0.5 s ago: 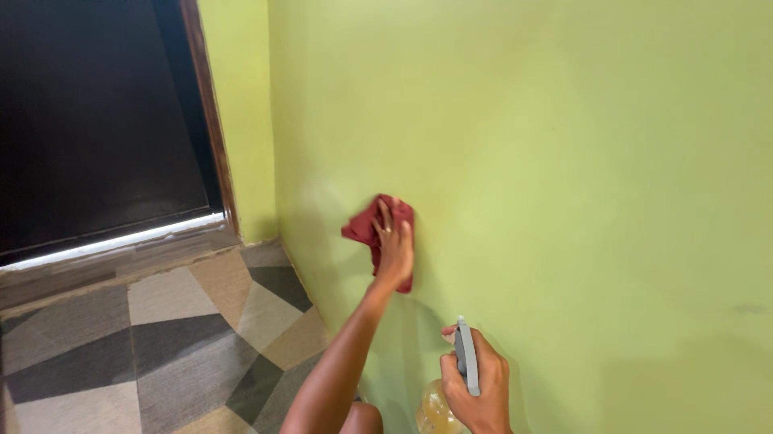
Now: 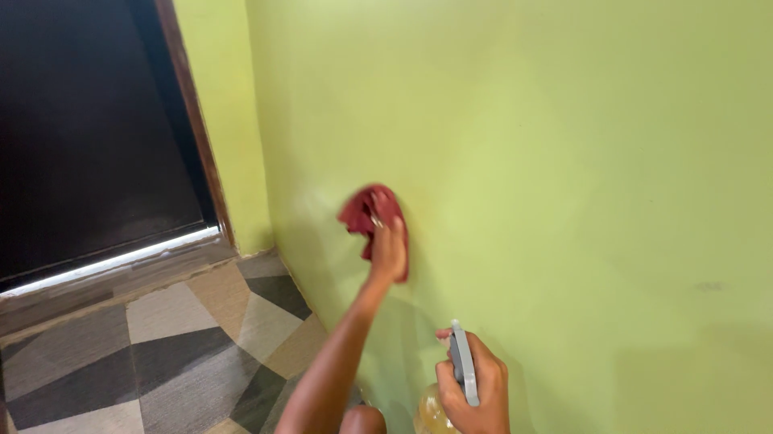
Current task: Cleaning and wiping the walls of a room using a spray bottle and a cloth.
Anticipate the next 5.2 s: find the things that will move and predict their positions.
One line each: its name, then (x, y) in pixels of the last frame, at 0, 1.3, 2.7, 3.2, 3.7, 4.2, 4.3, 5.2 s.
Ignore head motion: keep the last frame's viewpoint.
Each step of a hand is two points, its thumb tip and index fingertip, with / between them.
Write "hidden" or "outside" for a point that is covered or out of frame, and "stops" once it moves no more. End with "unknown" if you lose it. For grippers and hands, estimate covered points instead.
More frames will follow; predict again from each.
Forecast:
red cloth: (374, 223) (461, 231) (474, 253) (477, 275) (503, 257) (516, 236) (531, 230) (479, 295)
spray bottle with gray trigger: (452, 383) (480, 387) (544, 373) (553, 396) (547, 396) (566, 418) (580, 424) (572, 412)
left hand: (403, 229)/(395, 209) (490, 276)/(492, 249) (499, 286)/(497, 247) (512, 300)/(510, 261) (529, 292)/(541, 254) (560, 279)/(570, 236) (577, 280)/(591, 228) (506, 318)/(511, 289)
right hand: (451, 364)/(444, 338) (480, 374)/(474, 340) (550, 335)/(552, 311) (551, 368)/(553, 331) (546, 373)/(546, 339) (566, 399)/(565, 359) (585, 406)/(582, 365) (573, 387)/(571, 355)

